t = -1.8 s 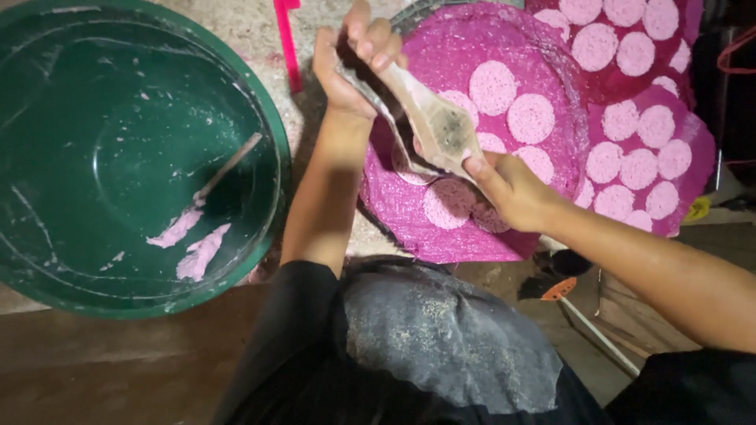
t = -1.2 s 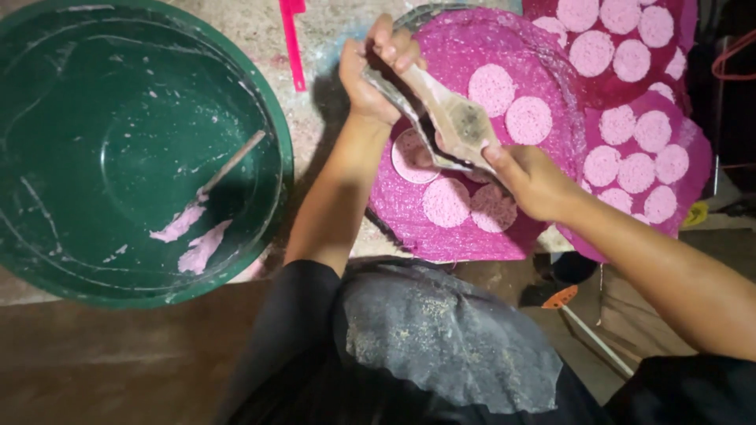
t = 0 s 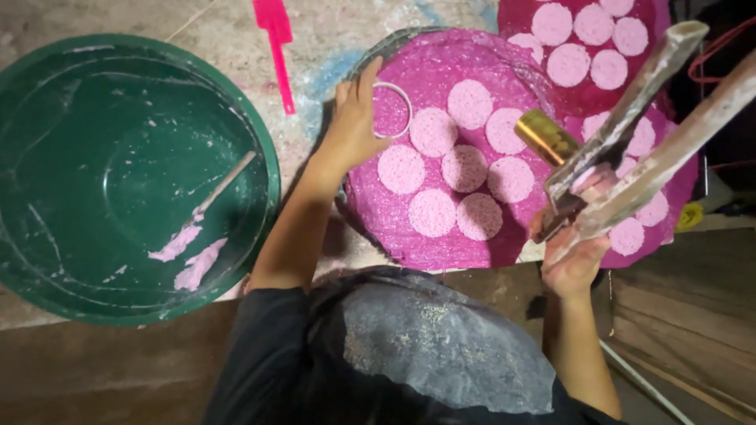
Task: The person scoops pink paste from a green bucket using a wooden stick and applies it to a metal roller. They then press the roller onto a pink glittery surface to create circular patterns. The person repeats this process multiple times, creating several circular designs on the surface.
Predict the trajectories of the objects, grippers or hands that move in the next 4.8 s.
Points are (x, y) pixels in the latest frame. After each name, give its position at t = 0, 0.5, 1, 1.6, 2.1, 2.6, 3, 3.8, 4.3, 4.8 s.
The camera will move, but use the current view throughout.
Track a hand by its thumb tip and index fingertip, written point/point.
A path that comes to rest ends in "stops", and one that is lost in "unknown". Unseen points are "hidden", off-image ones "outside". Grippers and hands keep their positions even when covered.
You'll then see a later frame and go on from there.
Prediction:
hand press with brass nozzle: (598, 181) (432, 116) (371, 85) (375, 75) (390, 73) (401, 65) (504, 60) (632, 190) (605, 171) (284, 332)
white plastic ring: (386, 111) (376, 113) (376, 113) (376, 113) (376, 113) (376, 113) (382, 120) (379, 142) (388, 222) (375, 213)
left hand: (391, 140)/(376, 60) (317, 7)/outside (253, 18)/(288, 38) outside/(293, 21) outside/(310, 9) (323, 44)/(367, 65) (379, 129)/(358, 65) (394, 177)/(370, 96) (406, 258)/(375, 191) (319, 366)/(329, 326)
right hand: (611, 247)/(572, 196) (483, 123)/(464, 165) (404, 88)/(426, 117) (406, 83)/(417, 102) (423, 70)/(437, 103) (439, 85)/(445, 114) (531, 100)/(502, 125) (637, 232)/(594, 217) (613, 218)/(572, 203) (326, 353)/(330, 286)

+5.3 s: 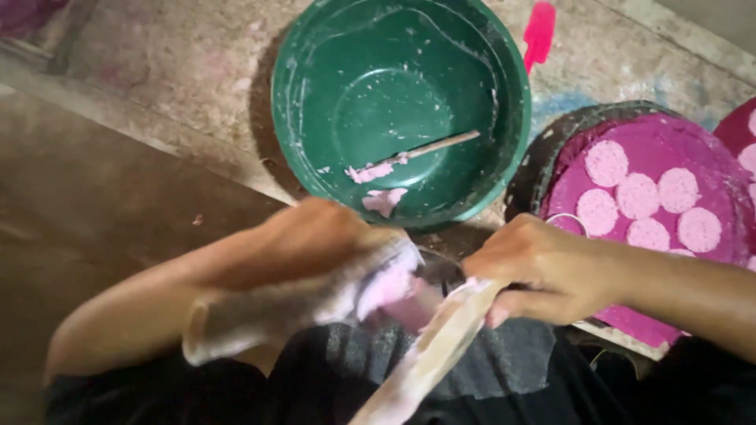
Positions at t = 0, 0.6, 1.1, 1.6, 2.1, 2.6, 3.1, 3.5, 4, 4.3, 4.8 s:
hand press with brass nozzle: (402, 295) (261, 97) (259, 72) (262, 49) (276, 43) (301, 58) (372, 125) (360, 102) (322, 82) (370, 116) (349, 98)
wooden stick: (416, 152) (398, 158) (432, 209) (426, 195) (389, 164) (446, 140) (420, 149) (440, 117) (438, 113) (441, 151) (401, 115)
left hand: (370, 297)/(377, 276) (295, 128)/(292, 115) (292, 96)/(279, 68) (291, 67)/(266, 28) (307, 62)/(285, 27) (323, 65)/(296, 7) (373, 152)/(368, 110) (371, 134)/(365, 78) (346, 104)/(335, 46) (383, 139)/(386, 81) (365, 128)/(362, 64)
right hand: (493, 322)/(496, 296) (420, 147)/(415, 114) (453, 218)/(440, 205) (436, 194)/(436, 196) (395, 184)/(383, 171) (460, 143)/(448, 140) (453, 173)/(446, 160) (475, 138)/(468, 121) (520, 154)/(506, 137) (394, 151)/(397, 136) (436, 149)/(435, 136)

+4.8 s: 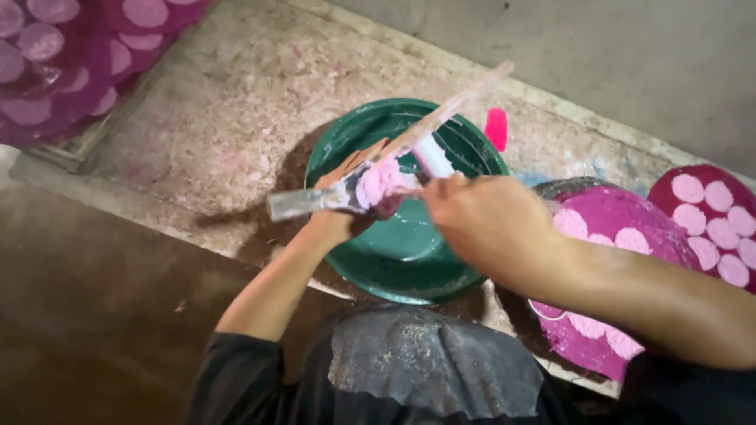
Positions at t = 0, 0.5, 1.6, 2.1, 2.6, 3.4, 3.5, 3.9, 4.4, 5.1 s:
hand press with brass nozzle: (378, 181) (350, 155) (358, 166) (526, 304) (595, 317) (749, 310) (729, 281) (541, 114) (478, 128) (478, 128)
white plastic ring: (547, 302) (547, 302) (547, 302) (547, 302) (549, 294) (552, 282) (536, 285) (473, 293) (463, 292) (463, 292)
wooden stick: (419, 191) (395, 142) (360, 183) stops
left hand: (389, 203)/(389, 156) (363, 168)/(348, 126) (366, 205)/(377, 194) (540, 317)/(533, 287) (626, 323)/(628, 295) (554, 313)/(559, 250) (538, 313)/(542, 254) (483, 300)/(462, 251) (418, 264)/(415, 248) (546, 223)/(544, 202)
right hand: (457, 214)/(454, 204) (438, 187)/(424, 141) (431, 212)/(433, 171) (629, 345)/(692, 335) (704, 419)/(619, 337) outside/(718, 321) outside/(703, 304) (541, 132)/(572, 93) (530, 142)/(574, 100) (695, 301)/(701, 302)

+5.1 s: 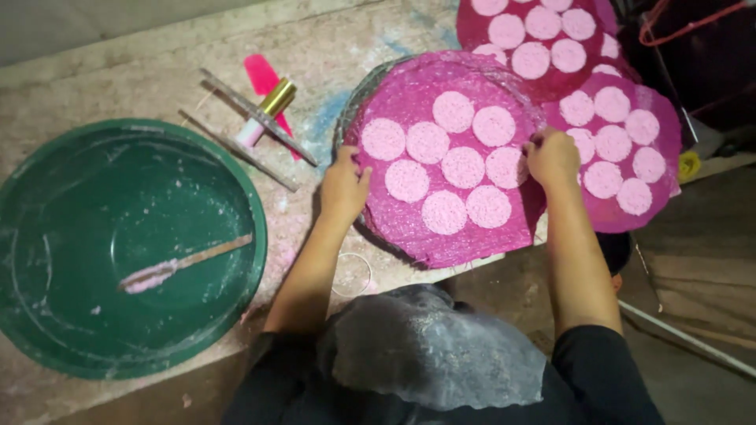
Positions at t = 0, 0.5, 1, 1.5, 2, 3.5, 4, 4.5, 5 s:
hand press with brass nozzle: (256, 124) (256, 124) (256, 124) (256, 124) (256, 124) (515, 172) (495, 141) (487, 142) (460, 141)
pink mesh sheet with paste discs: (452, 163) (445, 158) (519, 135) (628, 87) (651, 78) stops
left hand: (367, 169)/(354, 152) (375, 181)/(363, 177) (440, 76)/(432, 79) (583, 23)/(571, 15) (406, 84)/(394, 69) (390, 108)/(440, 46) (397, 107)/(397, 83) (381, 112)/(395, 103) (353, 95)/(372, 90)
right hand: (526, 142)/(533, 138) (524, 132)/(532, 126) (619, 76)/(617, 80) (713, 73)/(713, 71) (593, 72)/(593, 59) (593, 168)/(540, 199) (565, 123)/(566, 170) (544, 130)/(558, 178) (519, 135)/(521, 172)

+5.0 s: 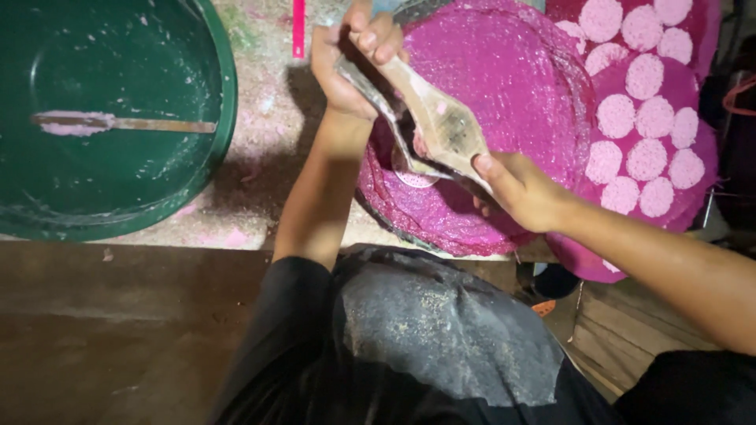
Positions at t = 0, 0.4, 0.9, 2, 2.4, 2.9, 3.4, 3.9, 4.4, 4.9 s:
hand press with brass nozzle: (437, 130) (456, 123) (445, 129) (632, 117) (503, 111) (467, 93) (468, 72) (480, 68) (489, 73) (664, 147)
white plastic ring: (416, 163) (416, 163) (416, 163) (455, 115) (451, 111) (451, 111) (451, 111) (451, 111) (451, 111) (460, 93)
left hand: (332, 29)/(355, 34) (362, 26)/(382, 29) (355, 27)/(397, 27) (437, 92)/(437, 92) outside outside/(387, 14) outside outside outside (464, 123)/(448, 38)
right hand: (484, 158)/(475, 191) (504, 145)/(498, 184) (492, 169)/(466, 175) (663, 184)/(588, 153) (545, 132)/(511, 169) (507, 103)/(506, 154) (506, 91)/(502, 113) (526, 83)/(524, 119) (536, 101)/(520, 124) (691, 195)/(613, 163)

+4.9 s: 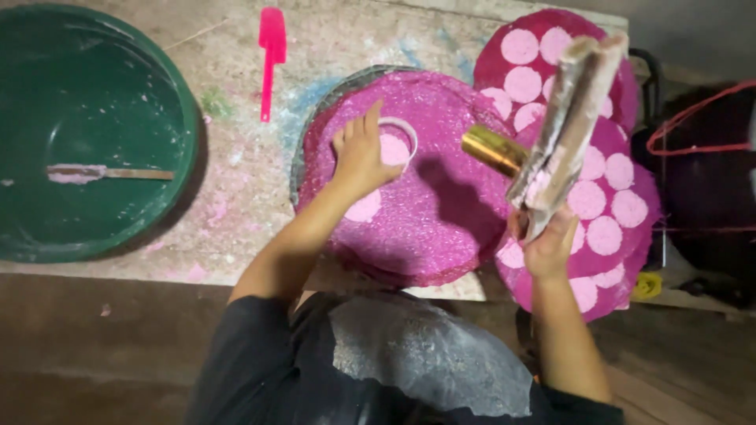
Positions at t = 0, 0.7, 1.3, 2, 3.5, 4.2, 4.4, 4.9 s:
hand press with brass nozzle: (546, 175) (403, 318) outside outside outside outside (38, 148) outside
white plastic ring: (392, 144) (442, 108) stops
wooden stick: (111, 172) (111, 172) (111, 172) (89, 150) (47, 150) outside (25, 149) (116, 182)
left hand: (404, 171)/(378, 103) (386, 342)/(420, 315) outside/(21, 281) outside outside (32, 174)/outside (67, 171)/(13, 106) (46, 173)/(12, 144)
right hand: (575, 215)/(522, 195) (431, 265)/(442, 242) (136, 176)/(123, 168) (128, 143)/(132, 138) (104, 169)/(83, 140) (20, 148)/(7, 136) (29, 167)/(18, 157) (147, 169)/(124, 156)

